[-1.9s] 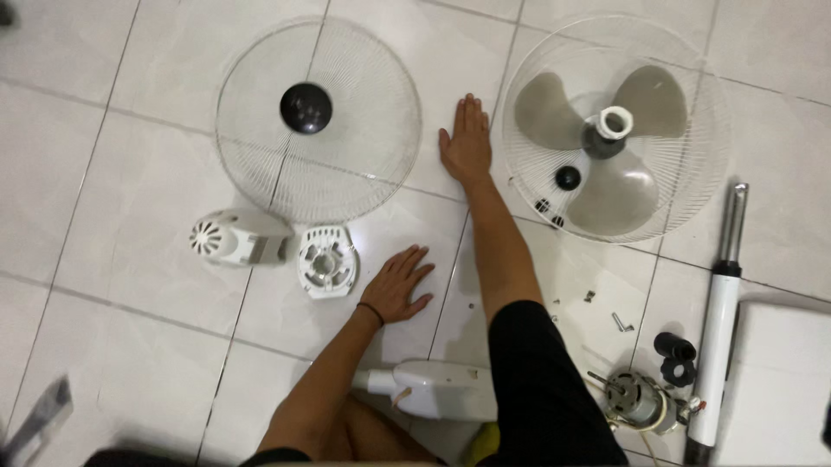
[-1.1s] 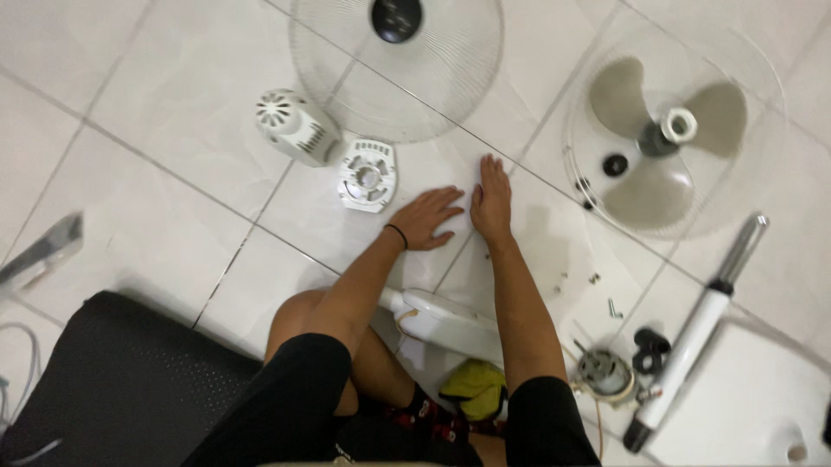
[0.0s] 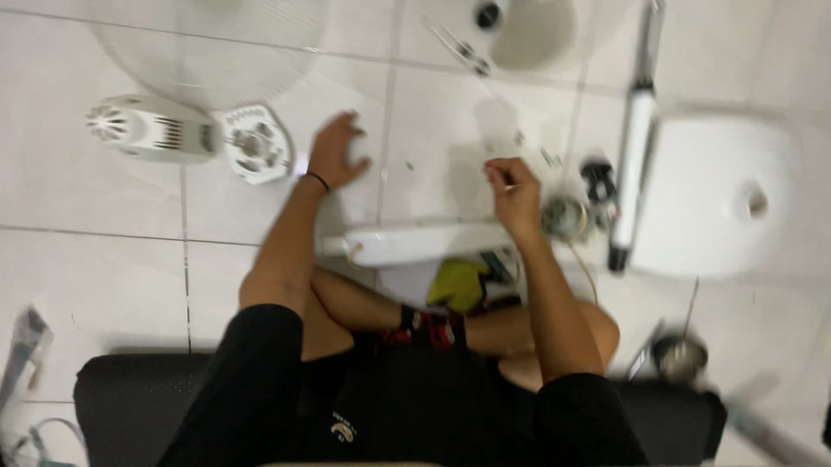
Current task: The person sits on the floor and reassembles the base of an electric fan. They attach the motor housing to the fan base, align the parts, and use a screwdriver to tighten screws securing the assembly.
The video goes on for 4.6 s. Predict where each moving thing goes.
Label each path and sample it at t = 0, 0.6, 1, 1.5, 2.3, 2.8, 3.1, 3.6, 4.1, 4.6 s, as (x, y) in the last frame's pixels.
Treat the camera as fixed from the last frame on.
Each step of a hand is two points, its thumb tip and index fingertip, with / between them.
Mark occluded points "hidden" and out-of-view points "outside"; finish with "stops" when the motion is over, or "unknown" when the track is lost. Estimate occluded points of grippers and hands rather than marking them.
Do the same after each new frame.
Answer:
grey fan motor with white neck bracket: (564, 217) (564, 217) (564, 217) (568, 229) (594, 227) (702, 436) (601, 339) (560, 295) (534, 317) (524, 291)
white fan column housing with power cord: (418, 243) (426, 275) (426, 264) (438, 262) (479, 286) (471, 340) (449, 331) (442, 329) (448, 342) (441, 333)
left hand: (364, 159)/(361, 132) (456, 255)/(467, 218) (456, 256)/(463, 225) (467, 263)/(472, 231) (472, 284)/(492, 250) (431, 310)/(438, 265) (427, 299)/(440, 255) (428, 303)/(443, 258) (428, 325)/(444, 240) (404, 273)/(410, 226)
right hand: (491, 168)/(491, 165) (522, 237)/(517, 236) (540, 233)/(536, 237) (535, 232)/(520, 230) (544, 225)/(528, 213) (554, 272)/(531, 245) (541, 239)/(513, 218) (533, 215)/(505, 200) (517, 224)/(501, 211) (505, 214)/(492, 195)

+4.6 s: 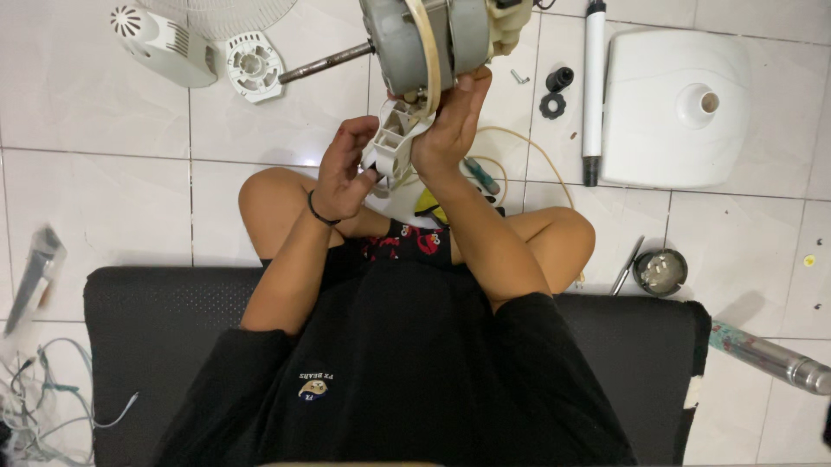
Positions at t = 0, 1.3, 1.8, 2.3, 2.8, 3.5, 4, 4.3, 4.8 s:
grey fan motor with white neck bracket: (428, 42) (515, 117) (481, 80) (488, 68) (414, 55) (424, 52) (415, 69) (403, 69) (397, 86)
white fan column housing with power cord: (387, 184) (399, 211) (385, 182) (385, 178) (383, 194) (388, 188) (399, 192) (396, 196) (405, 200)
left hand: (374, 174)/(374, 121) (380, 187)/(403, 136) (359, 168)/(363, 142) (385, 170)/(388, 113) (382, 170)/(405, 154) (416, 193)/(355, 143) (382, 183)/(384, 127) (365, 172)/(389, 106) (394, 204)/(416, 149)
right hand: (467, 78)/(452, 62) (459, 146)/(478, 113) (424, 124)/(448, 89) (431, 119)/(475, 89) (407, 87)/(447, 53) (424, 97)/(455, 67) (407, 104)/(467, 70) (405, 97)/(430, 73) (441, 184)/(445, 180)

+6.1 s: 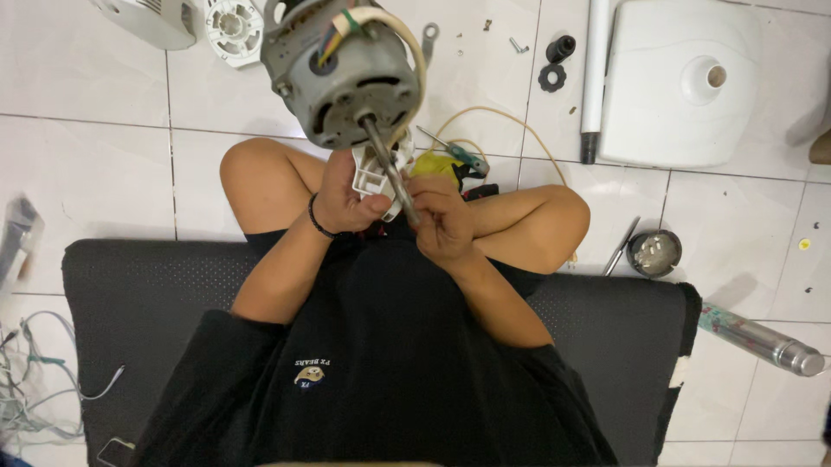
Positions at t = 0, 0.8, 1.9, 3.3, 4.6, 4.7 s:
grey fan motor with white neck bracket: (343, 75) (296, 71) (280, 64) (291, 72) stops
white fan column housing with power cord: (390, 201) (389, 164) (395, 154) (395, 167) (425, 171) (426, 170)
teal-handled screwdriver: (457, 152) (457, 152) (474, 134) (562, 193) (496, 241) (497, 239)
left hand: (381, 208)/(386, 141) (360, 171)/(356, 98) (365, 174)/(356, 104) (372, 167)/(341, 106) (365, 174)/(359, 115) (366, 174)/(364, 115)
right hand: (415, 201)/(415, 201) (476, 132)/(479, 124) (469, 165)/(470, 154) (546, 237)/(550, 224) (456, 273)/(477, 261) (456, 271)/(477, 260)

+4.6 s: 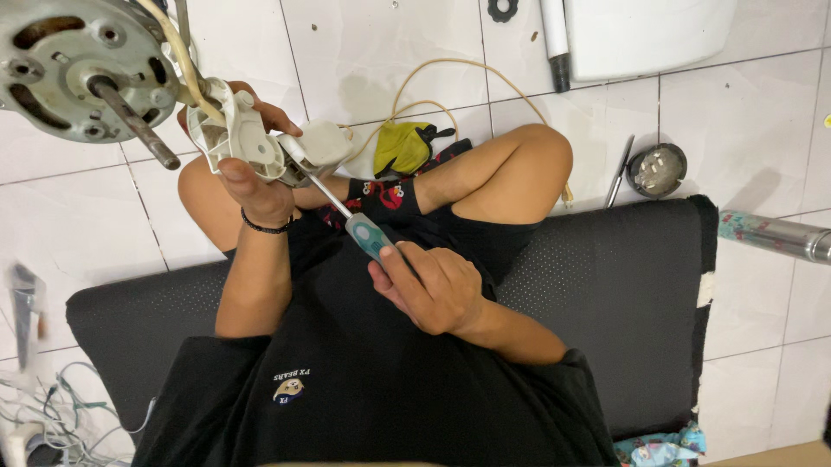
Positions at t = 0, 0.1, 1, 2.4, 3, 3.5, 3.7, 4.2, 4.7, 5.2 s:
grey fan motor with white neck bracket: (88, 65) (87, 62) (69, 46) (69, 41) (63, 42) (60, 40) (60, 38) (52, 39) (60, 33) (63, 35)
white fan column housing with power cord: (319, 145) (319, 144) (307, 129) stops
teal-handled screwdriver: (360, 227) (360, 224) (330, 210) (321, 200) (324, 200) (330, 199) (331, 203) (328, 217) (328, 209) (328, 208)
left hand: (227, 168)/(222, 95) (228, 168)/(228, 93) (222, 149)/(187, 63) (227, 145)/(203, 64) (229, 147)/(219, 64) (221, 144)/(203, 63) (218, 143)/(199, 61) (206, 141)/(194, 64) (211, 142)/(190, 61) (214, 141)/(196, 62)
right hand: (374, 258)/(387, 242) (372, 256)/(386, 242) (334, 237)/(344, 220) (327, 227)/(351, 204) (324, 226)/(350, 207) (328, 229)/(358, 209) (335, 229)/(357, 218) (344, 254)/(338, 252) (343, 248)/(342, 246) (346, 249)/(344, 246)

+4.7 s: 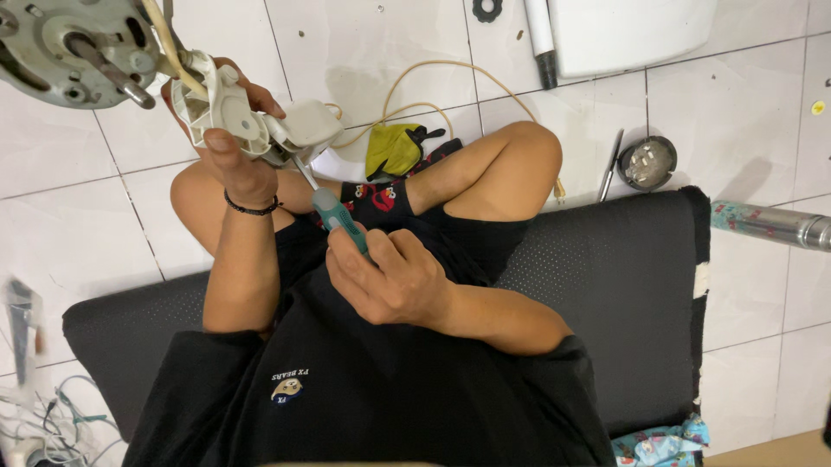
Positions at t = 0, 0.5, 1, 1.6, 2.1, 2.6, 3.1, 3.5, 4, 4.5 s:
grey fan motor with white neck bracket: (78, 44) (80, 46) (77, 40) outside outside outside outside outside outside (91, 1)
white fan column housing with power cord: (305, 127) (305, 128) (304, 123) (277, 122) (274, 127) (260, 109) (252, 103) (248, 105) (257, 105) (268, 95)
teal-handled screwdriver: (327, 205) (327, 203) (326, 203) (302, 195) (299, 183) (295, 176) (281, 150) (277, 142) (287, 161) (276, 171)
left hand: (216, 144)/(197, 71) (219, 143)/(203, 71) (216, 139)/(200, 65) (117, 87)/(147, 16) (103, 91)/(102, 16) (98, 65)/outside (100, 53)/outside (102, 47)/outside (121, 44)/outside (118, 27)/outside
right hand: (343, 242)/(342, 240) (345, 243)/(343, 239) (344, 246)/(340, 238) (326, 218)/(322, 219) (322, 202)/(318, 205) (310, 194)/(314, 186) (281, 165)/(319, 165) (278, 154)/(327, 161) (291, 178)/(326, 178) (303, 201)/(297, 195)

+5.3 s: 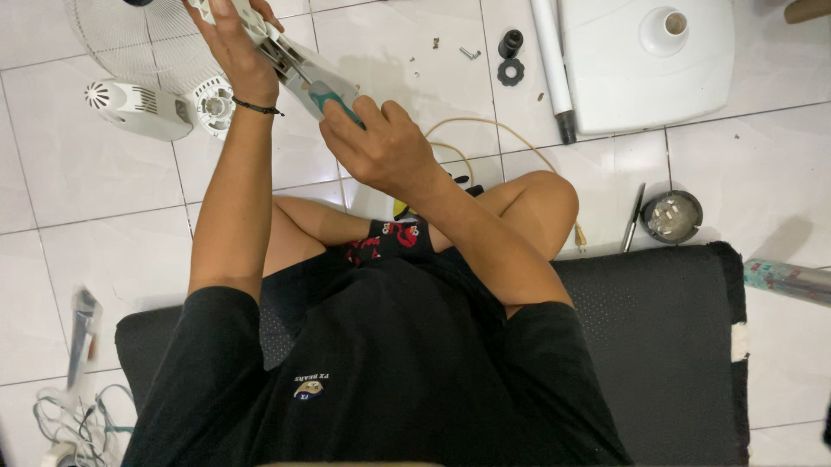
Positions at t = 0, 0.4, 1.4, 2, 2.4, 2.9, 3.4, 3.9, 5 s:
grey fan motor with white neck bracket: (210, 5) (211, 6) (214, 6) (218, 10) (219, 7) (237, 4) outside outside outside
white fan column housing with power cord: (316, 80) (316, 81) (318, 81) (321, 85) (321, 82) (325, 65) (332, 49) (329, 50) (331, 62)
teal-handled screwdriver: (321, 95) (322, 93) (319, 91) (378, 104) (452, 99) (465, 114) (477, 126) stops
left hand: (220, 2)/outside (219, 2)/outside (223, 2)/outside outside (230, 1)/outside (242, 8)/outside (248, 11)/outside (258, 13)/outside outside
right hand: (339, 120)/(336, 115) (339, 120)/(341, 117) (339, 118)/(337, 114) (399, 130)/(406, 117) (469, 111)/(467, 110) (473, 123)/(478, 124) (437, 107)/(436, 100) (436, 98)/(434, 101) (415, 101)/(409, 96)

